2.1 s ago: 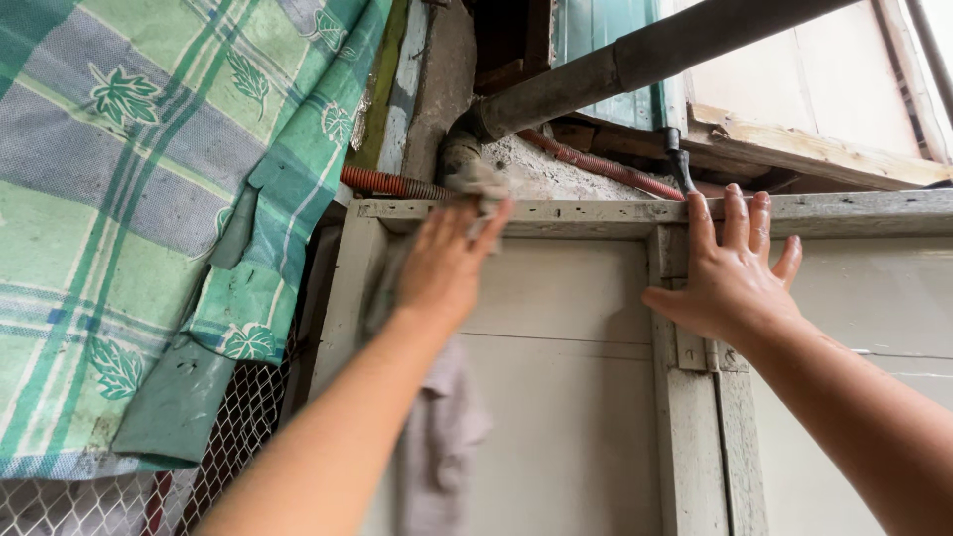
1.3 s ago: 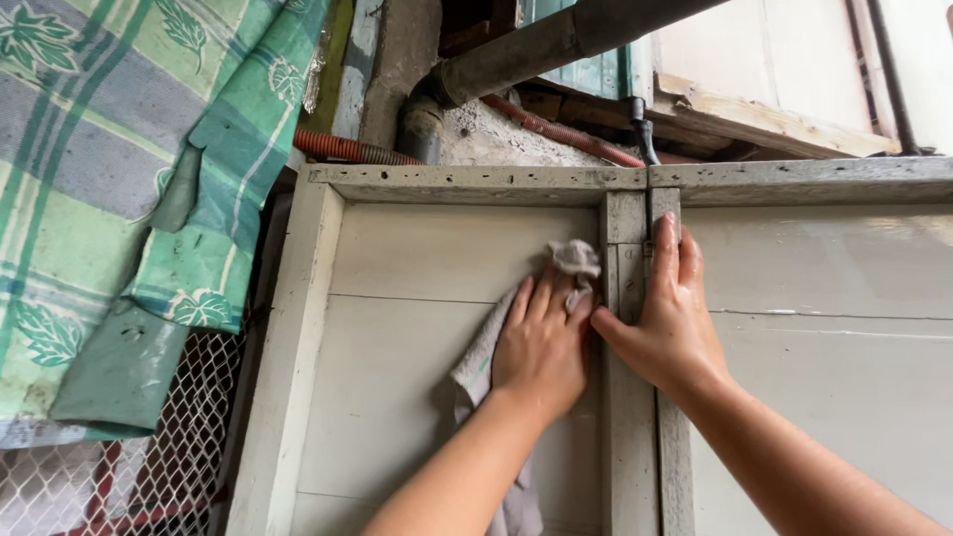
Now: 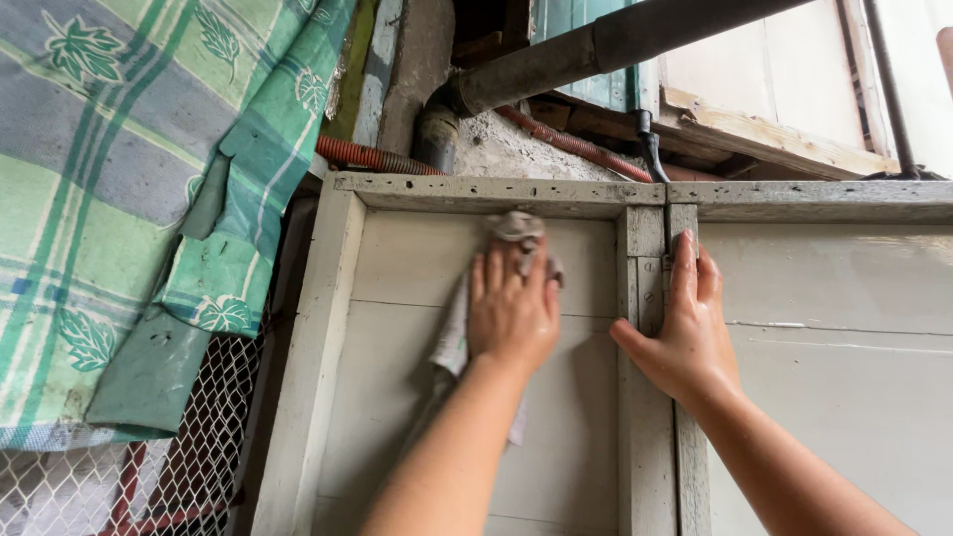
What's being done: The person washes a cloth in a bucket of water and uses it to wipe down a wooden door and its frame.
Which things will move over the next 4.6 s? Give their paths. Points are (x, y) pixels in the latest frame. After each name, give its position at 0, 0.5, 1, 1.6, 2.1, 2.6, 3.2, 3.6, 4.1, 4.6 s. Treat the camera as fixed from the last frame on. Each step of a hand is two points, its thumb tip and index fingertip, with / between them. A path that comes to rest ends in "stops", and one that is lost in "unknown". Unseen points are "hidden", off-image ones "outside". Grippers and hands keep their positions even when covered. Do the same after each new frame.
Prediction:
pale grey cleaning cloth: (484, 328) (442, 376) (502, 348) (518, 365) (422, 376) (327, 393) (299, 428) (323, 372) (303, 455) outside
left hand: (550, 279)/(534, 229) (521, 353)/(540, 306) (549, 267)/(535, 219) (587, 323)/(603, 297) (481, 287)/(467, 241) (352, 332)/(355, 277) (321, 384)/(335, 329) (339, 261)/(308, 208) (341, 392)/(319, 336) outside/(359, 476)
right hand: (619, 326)/(697, 230) (621, 333)/(698, 235) (619, 328)/(700, 229) (619, 328)/(697, 228) (608, 330)/(615, 237) (532, 358)/(518, 281) (504, 375)/(487, 287) (392, 411)/(380, 312) (391, 491)/(368, 404) outside/(455, 481)

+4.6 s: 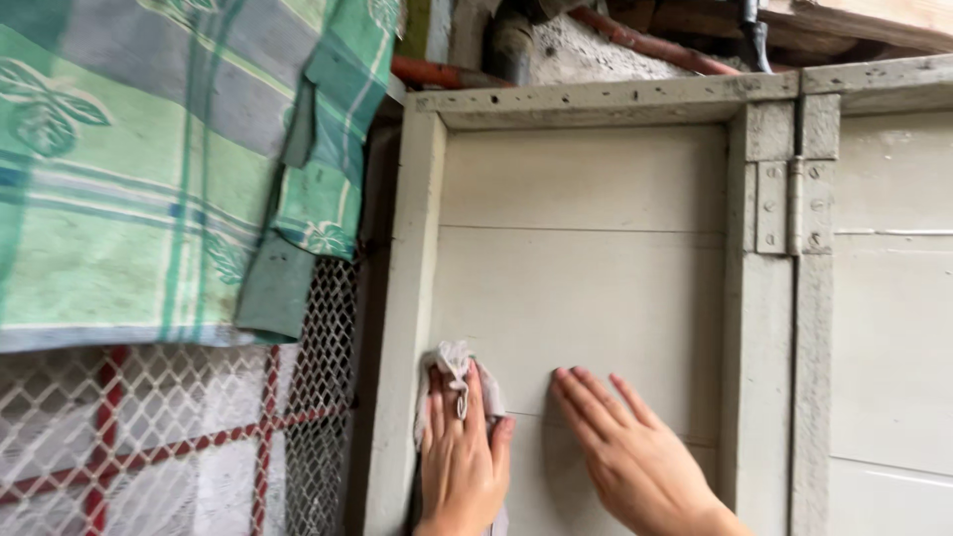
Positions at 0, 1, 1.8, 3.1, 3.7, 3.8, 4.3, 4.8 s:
pale grey cleaning cloth: (460, 424) (608, 409) (609, 451) (486, 430) (553, 443) (579, 466) (608, 473) (565, 427)
left hand: (505, 428)/(467, 373) (667, 359)/(680, 320) (683, 432)/(686, 373) (522, 373)/(508, 318) (611, 405)/(604, 351) (655, 462)/(653, 411) (678, 464)/(671, 395) (636, 388)/(637, 334)
right hand: (593, 452)/(559, 384) (708, 427)/(701, 397) (706, 428)/(719, 359) (688, 441)/(673, 388) (691, 445)/(674, 369) (692, 443)/(674, 370) (689, 448)/(672, 370) (691, 453)/(664, 374)

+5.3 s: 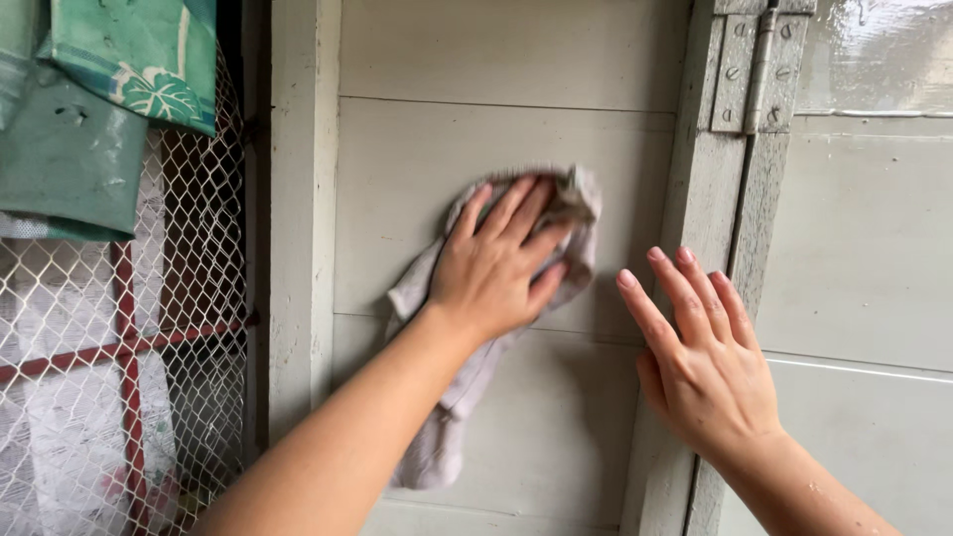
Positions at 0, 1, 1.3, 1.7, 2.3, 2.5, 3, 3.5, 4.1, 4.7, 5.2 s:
pale grey cleaning cloth: (469, 305) (393, 417) (439, 415) (527, 423) (385, 470) (402, 441) (531, 456) (535, 503) (467, 423) (492, 516) (563, 510)
left hand: (562, 281)/(571, 236) (450, 422)/(465, 392) (512, 414)/(519, 378) (587, 411)/(600, 368) (430, 428)/(411, 372) (451, 387)/(430, 333) (598, 427)/(591, 370) (601, 507)/(602, 457) (537, 372)/(537, 319) (552, 529)/(557, 498) (621, 505)/(622, 463)
right hand: (648, 350)/(625, 272) (645, 359)/(611, 299) (646, 358)/(615, 283) (643, 351)/(622, 285) (629, 371)/(595, 322) (631, 387)/(587, 333) (625, 421)/(614, 388) (617, 471)/(616, 410) (591, 468)/(560, 396) (626, 484)/(638, 405) (633, 487)/(658, 411)

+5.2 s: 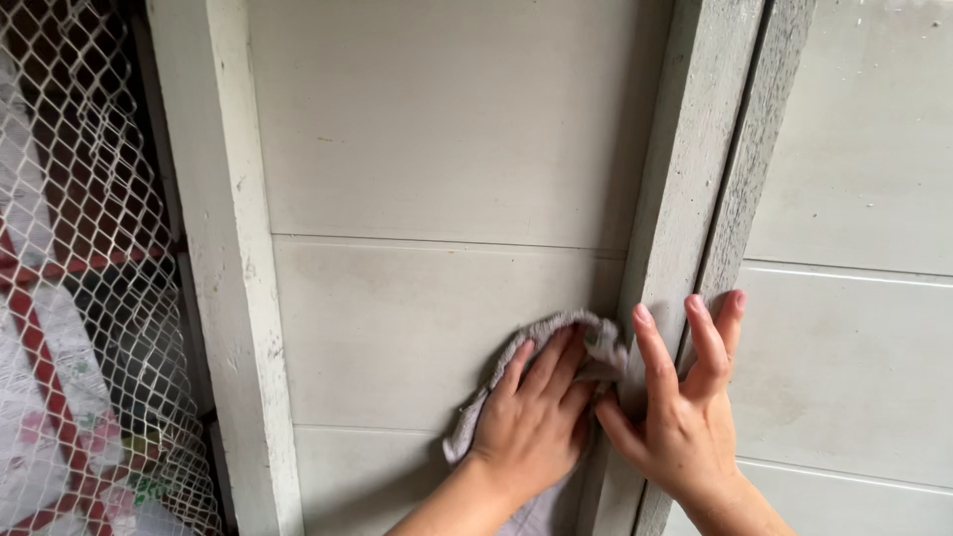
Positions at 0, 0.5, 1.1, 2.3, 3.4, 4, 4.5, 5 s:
pale grey cleaning cloth: (529, 417) (523, 424) (492, 462) (419, 510) (355, 398) (345, 400) (328, 417) (330, 458)
left hand: (592, 410)/(594, 367) (584, 410)/(596, 366) (555, 445)/(563, 401) (470, 481)/(488, 460) (409, 342)/(395, 307) (400, 352)/(376, 314) (380, 361)/(352, 320) (377, 415)/(351, 362)
right hand: (605, 392)/(639, 312) (602, 388)/(638, 312) (579, 457)/(691, 388) (550, 505)/(565, 423) (457, 398)/(484, 317) (447, 416)/(475, 328) (439, 411)/(467, 324) (408, 415)/(410, 327)

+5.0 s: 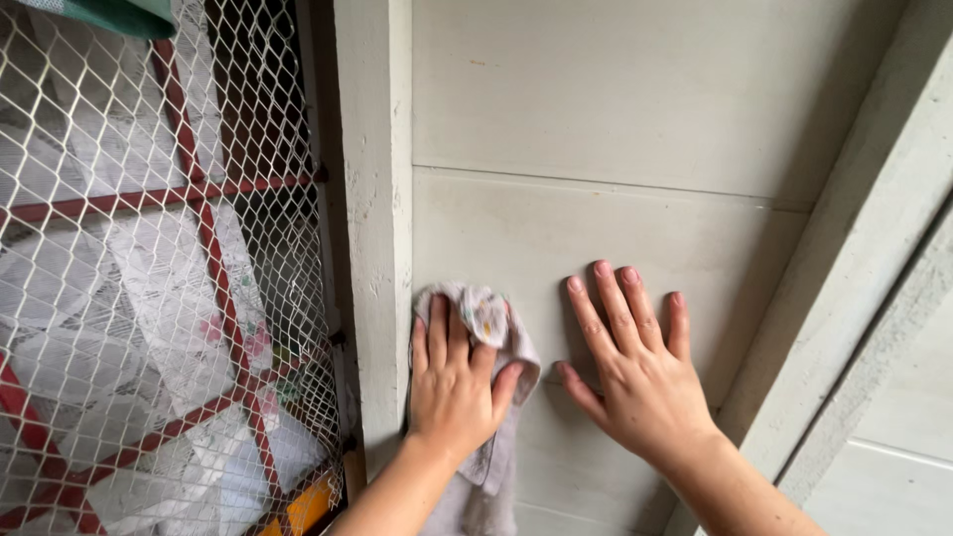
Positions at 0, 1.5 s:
pale grey cleaning cloth: (474, 402) (462, 449)
left hand: (519, 366)/(493, 310) (508, 419)/(468, 356)
right hand: (562, 369)/(578, 278) (566, 424)/(564, 331)

